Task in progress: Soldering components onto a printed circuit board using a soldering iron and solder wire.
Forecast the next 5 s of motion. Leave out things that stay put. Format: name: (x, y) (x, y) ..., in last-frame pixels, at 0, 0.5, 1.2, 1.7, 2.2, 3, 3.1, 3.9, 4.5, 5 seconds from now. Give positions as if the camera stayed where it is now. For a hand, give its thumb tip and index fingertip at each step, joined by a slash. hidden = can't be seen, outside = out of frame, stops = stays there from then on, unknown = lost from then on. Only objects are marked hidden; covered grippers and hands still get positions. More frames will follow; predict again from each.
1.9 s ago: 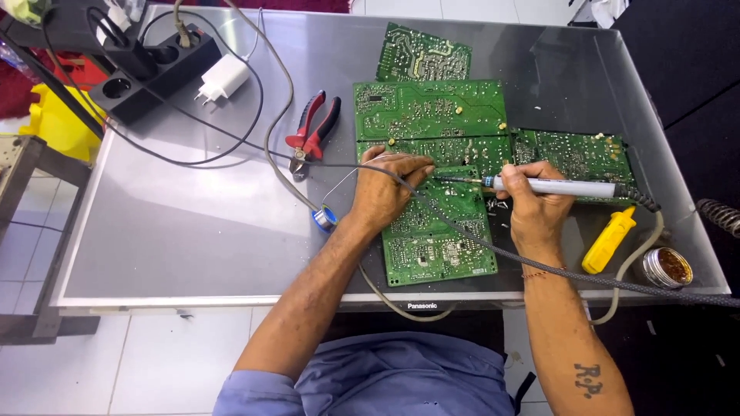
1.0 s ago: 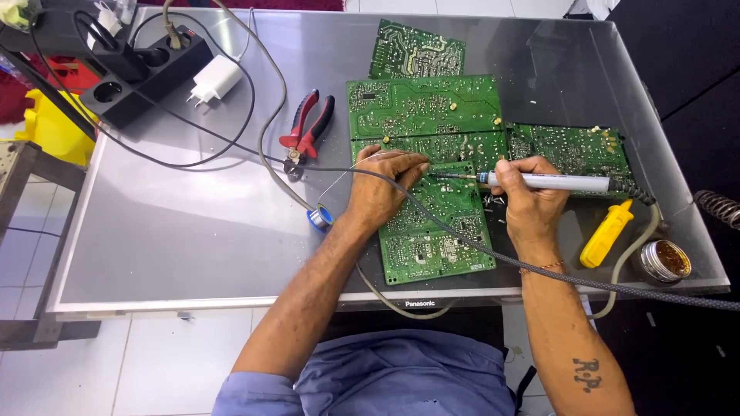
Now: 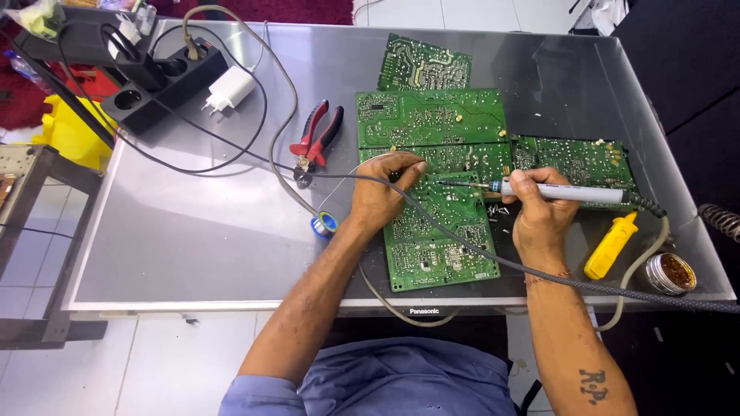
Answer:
grey soldering iron: (555, 192) (542, 191) (546, 192) (541, 193) (537, 192) (532, 191) stops
right hand: (514, 172)/(516, 180) (496, 173)/(499, 181) (508, 172)/(509, 180) (501, 171)/(504, 179) (497, 172)/(501, 180) (491, 173)/(496, 179) stops

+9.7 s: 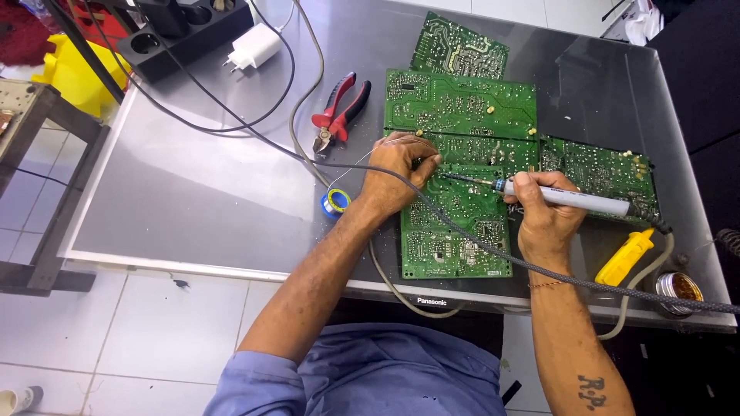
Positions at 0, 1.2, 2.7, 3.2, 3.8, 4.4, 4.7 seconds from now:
grey soldering iron: (557, 196) (564, 196) (561, 198) (595, 197) (603, 202) (597, 205) (596, 206)
left hand: (438, 159)/(438, 160) (433, 153)/(433, 162) (434, 159)/(435, 161) (443, 150)/(441, 156) (441, 162)/(433, 149) (418, 172)/(414, 160) (439, 170)/(432, 163)
right hand: (518, 173)/(521, 181) (528, 174)/(529, 182) (521, 174)/(522, 180) (562, 172)/(561, 181) (567, 175)/(566, 184) (560, 179)/(559, 188) (559, 178)/(558, 186)

